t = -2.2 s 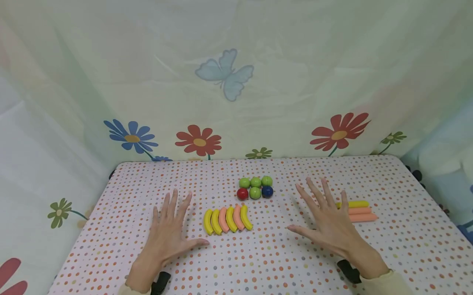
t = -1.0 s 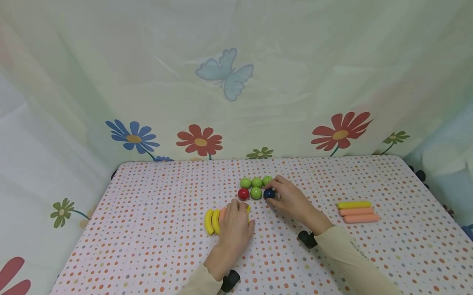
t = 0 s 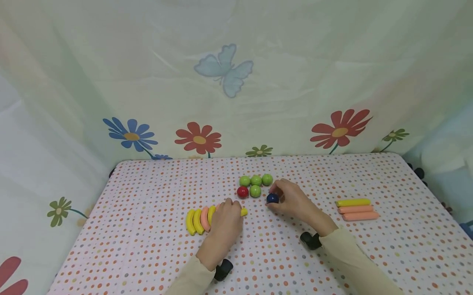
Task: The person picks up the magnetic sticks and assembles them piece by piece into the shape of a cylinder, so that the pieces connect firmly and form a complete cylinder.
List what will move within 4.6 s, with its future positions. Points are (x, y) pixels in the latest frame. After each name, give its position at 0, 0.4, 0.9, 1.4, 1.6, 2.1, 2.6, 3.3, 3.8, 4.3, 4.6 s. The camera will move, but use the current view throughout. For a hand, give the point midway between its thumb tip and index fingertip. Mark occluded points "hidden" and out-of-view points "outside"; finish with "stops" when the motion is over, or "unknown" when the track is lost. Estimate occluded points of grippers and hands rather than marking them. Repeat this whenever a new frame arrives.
blue magnetic ball: (273, 199) (269, 213) (260, 216) (260, 215) (260, 215) (275, 218) (301, 223) (290, 217) (283, 214) (283, 216) (282, 227)
red magnetic ball: (242, 192) (242, 192) (242, 192) (242, 192) (242, 192) (242, 192) (244, 192) (248, 218) (251, 214) stops
yellow curved magnetic stick: (243, 212) (247, 216) (247, 217) (246, 216) (247, 216) (257, 222) (281, 226) (271, 213) (266, 208) (266, 210) (267, 214)
left hand: (249, 215) (255, 219) (256, 220) (258, 220) (257, 220) (263, 214) (257, 193) (262, 222) (265, 217) stops
right hand: (280, 200) (276, 215) (268, 217) (267, 217) (266, 218) (280, 222) (305, 228) (295, 220) (288, 216) (287, 216) (282, 216)

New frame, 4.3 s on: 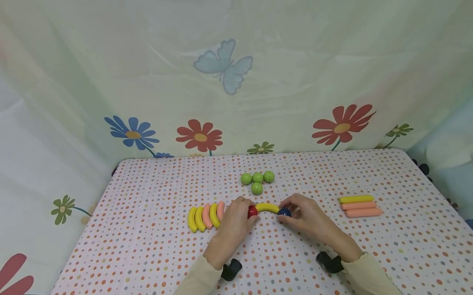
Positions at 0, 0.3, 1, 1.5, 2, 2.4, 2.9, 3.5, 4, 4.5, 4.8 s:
blue magnetic ball: (285, 213) (284, 224) (290, 231) (302, 232) (296, 229) (287, 227) (285, 229) (285, 230) (296, 238) (318, 250) (315, 249)
red magnetic ball: (252, 211) (252, 212) (259, 212) (272, 210) (267, 206) (258, 207) (255, 208) (256, 209) (268, 211) (295, 215) (294, 214)
green magnetic ball: (256, 188) (256, 188) (256, 188) (256, 188) (256, 188) (256, 188) (256, 188) (256, 188) (256, 188) (254, 195) (253, 199)
yellow curved magnetic stick: (268, 207) (268, 211) (277, 214) (289, 213) (284, 211) (275, 211) (273, 212) (268, 210) (279, 214) (314, 233) (313, 232)
pink curved magnetic stick: (220, 211) (220, 211) (227, 210) (232, 210) (241, 213) (243, 212) (244, 211) (244, 212) (250, 216) (276, 214) (276, 212)
left hand: (267, 214) (267, 213) (251, 206) (241, 207) (252, 216) (255, 214) (255, 213) (256, 214) (263, 197) (268, 191) (263, 198)
right hand: (289, 213) (284, 213) (284, 215) (298, 215) (292, 211) (282, 211) (279, 211) (267, 212) (276, 215) (301, 218) (301, 217)

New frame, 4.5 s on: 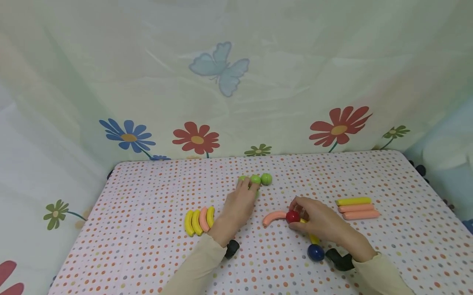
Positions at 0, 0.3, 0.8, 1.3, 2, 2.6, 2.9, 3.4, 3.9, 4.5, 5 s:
blue magnetic ball: (316, 252) (313, 252) (293, 244) (291, 244) (290, 244) (289, 245) (289, 245) (289, 245) (289, 245) (289, 246) (262, 249)
red magnetic ball: (293, 217) (292, 216) (283, 208) (280, 208) (280, 208) (280, 209) (280, 210) (280, 209) (280, 210) (280, 210) (280, 219)
green magnetic ball: (252, 197) (250, 201) (242, 213) (249, 210) stops
yellow curved magnetic stick: (312, 236) (311, 235) (297, 229) (294, 228) (294, 229) (293, 229) (293, 229) (293, 229) (293, 229) (290, 218) (273, 247)
pink curved magnetic stick: (273, 216) (273, 214) (265, 204) (262, 203) (262, 204) (263, 204) (263, 204) (263, 204) (263, 204) (263, 204) (266, 207)
yellow curved magnetic stick: (210, 216) (210, 216) (210, 216) (210, 216) (210, 216) (217, 213) (220, 212) (233, 220) stops
left hand: (266, 194) (261, 201) (255, 215) (261, 215) (262, 213) (236, 209) (230, 213) (245, 221) (249, 219) stops
right hand: (299, 220) (298, 219) (290, 211) (286, 210) (286, 211) (287, 212) (288, 214) (285, 212) (289, 207) (295, 252) (268, 253)

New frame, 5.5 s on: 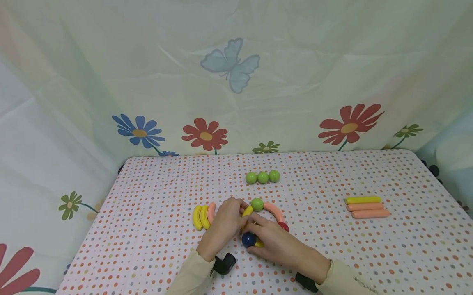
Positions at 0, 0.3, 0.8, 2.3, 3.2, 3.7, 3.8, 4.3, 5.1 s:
yellow straight magnetic stick: (364, 199) (364, 199) (364, 199) (364, 199) (364, 199) (361, 196) (360, 196) (296, 187) (259, 191)
right hand: (256, 243) (256, 241) (264, 206) (290, 240) (325, 208) (368, 198) (367, 197) (304, 190) (268, 192)

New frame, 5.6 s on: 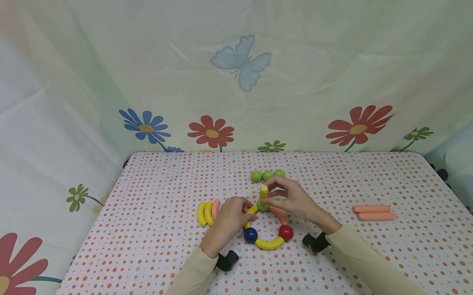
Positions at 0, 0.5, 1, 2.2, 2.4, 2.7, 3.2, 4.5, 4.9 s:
pink straight magnetic stick: (372, 209) (372, 209) (372, 209) (296, 218) (292, 224) stops
pink straight magnetic stick: (377, 216) (377, 216) (377, 216) (377, 216) (377, 216) (377, 216) (377, 216) (372, 216) (338, 198)
right hand: (273, 196) (301, 192) (375, 203) (305, 218) (302, 224) (302, 225) (336, 215) (379, 217) (342, 200)

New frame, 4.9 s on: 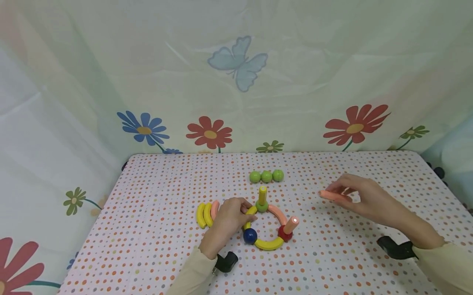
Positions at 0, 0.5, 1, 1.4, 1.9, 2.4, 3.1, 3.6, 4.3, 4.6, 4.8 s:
green magnetic ball: (278, 175) (278, 175) (278, 175) (278, 175) (278, 175) (278, 175) (278, 175) (281, 179) (294, 189) (287, 178) (276, 173)
pink straight magnetic stick: (336, 197) (257, 193) (245, 227) (248, 226) stops
right hand: (341, 199) (265, 198) (253, 230) (256, 229) (272, 200) (269, 196) (284, 171) (289, 182) (299, 191) (294, 181) (282, 178)

